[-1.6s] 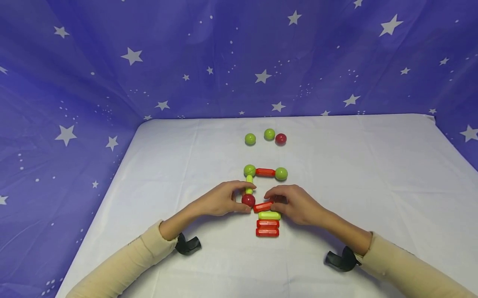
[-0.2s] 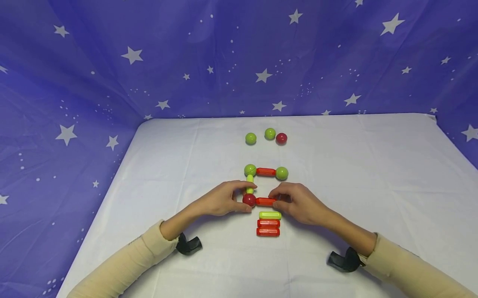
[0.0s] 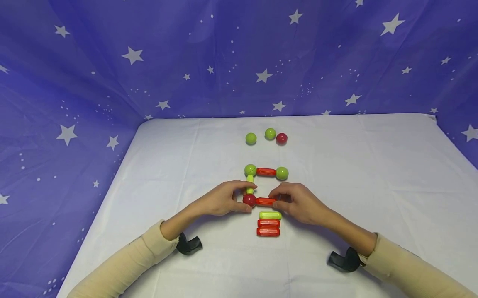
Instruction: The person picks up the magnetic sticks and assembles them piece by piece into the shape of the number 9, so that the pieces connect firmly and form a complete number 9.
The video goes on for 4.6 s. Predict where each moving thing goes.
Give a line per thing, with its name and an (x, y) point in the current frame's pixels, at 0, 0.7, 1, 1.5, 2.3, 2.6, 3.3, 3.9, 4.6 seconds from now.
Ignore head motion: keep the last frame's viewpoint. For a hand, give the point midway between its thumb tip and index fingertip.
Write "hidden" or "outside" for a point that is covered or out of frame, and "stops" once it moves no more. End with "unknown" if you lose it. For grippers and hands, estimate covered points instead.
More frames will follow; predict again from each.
right hand: (270, 205) (269, 206) (269, 205) (272, 193) (287, 139) (282, 136) (283, 137) (284, 139) (284, 146)

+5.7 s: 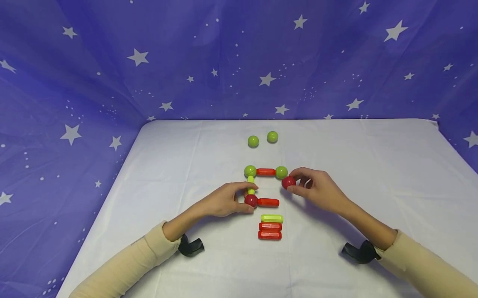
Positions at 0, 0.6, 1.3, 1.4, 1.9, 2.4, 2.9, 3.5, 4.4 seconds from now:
red magnetic ball: (288, 183) (288, 196) (286, 203) stops
right hand: (288, 185) (288, 200) (286, 207) (286, 206) (285, 205) (285, 205) (287, 205) (278, 217) (274, 221)

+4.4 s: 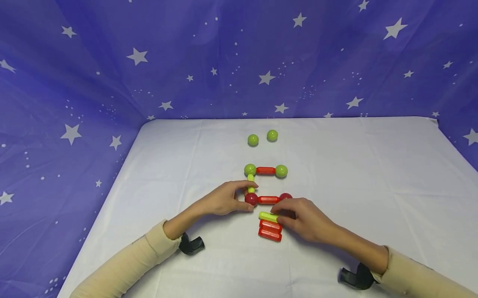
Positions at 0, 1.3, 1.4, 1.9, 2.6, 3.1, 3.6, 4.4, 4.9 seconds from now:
yellow-green magnetic stick: (270, 217) (289, 220) (290, 220) (295, 201) (291, 192) (288, 188) (289, 185) (288, 182) (286, 183)
right hand: (274, 220) (289, 224) (289, 223) (295, 204) (288, 196) (287, 190) (286, 186) stops

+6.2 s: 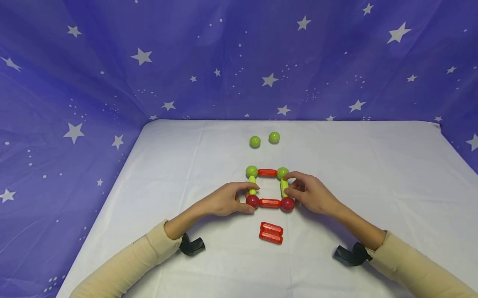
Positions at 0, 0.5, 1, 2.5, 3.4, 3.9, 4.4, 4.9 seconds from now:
red magnetic stick: (272, 228) (272, 228) (272, 228) (271, 227) (271, 228) (280, 229) (282, 229) (285, 229)
right hand: (283, 188) (283, 187) (282, 187) (273, 231) (273, 231) (282, 232) stops

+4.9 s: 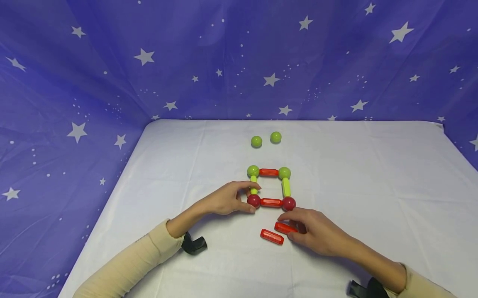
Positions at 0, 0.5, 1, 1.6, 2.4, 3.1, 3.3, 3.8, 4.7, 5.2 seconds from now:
right hand: (282, 231) (282, 233) (282, 228) (285, 223) (287, 224) (288, 223) (289, 221) (286, 222) (283, 225) (283, 225)

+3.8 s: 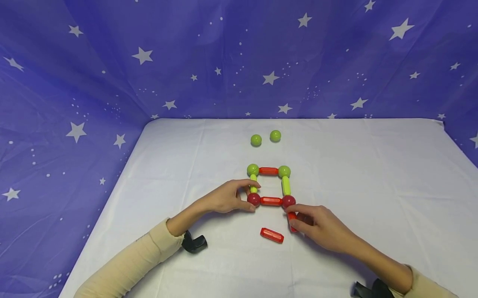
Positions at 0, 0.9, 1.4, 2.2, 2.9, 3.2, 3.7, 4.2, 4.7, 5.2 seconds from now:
right hand: (286, 220) (283, 224) (282, 224) (283, 224) (292, 179) (289, 156) (280, 139) (274, 135) stops

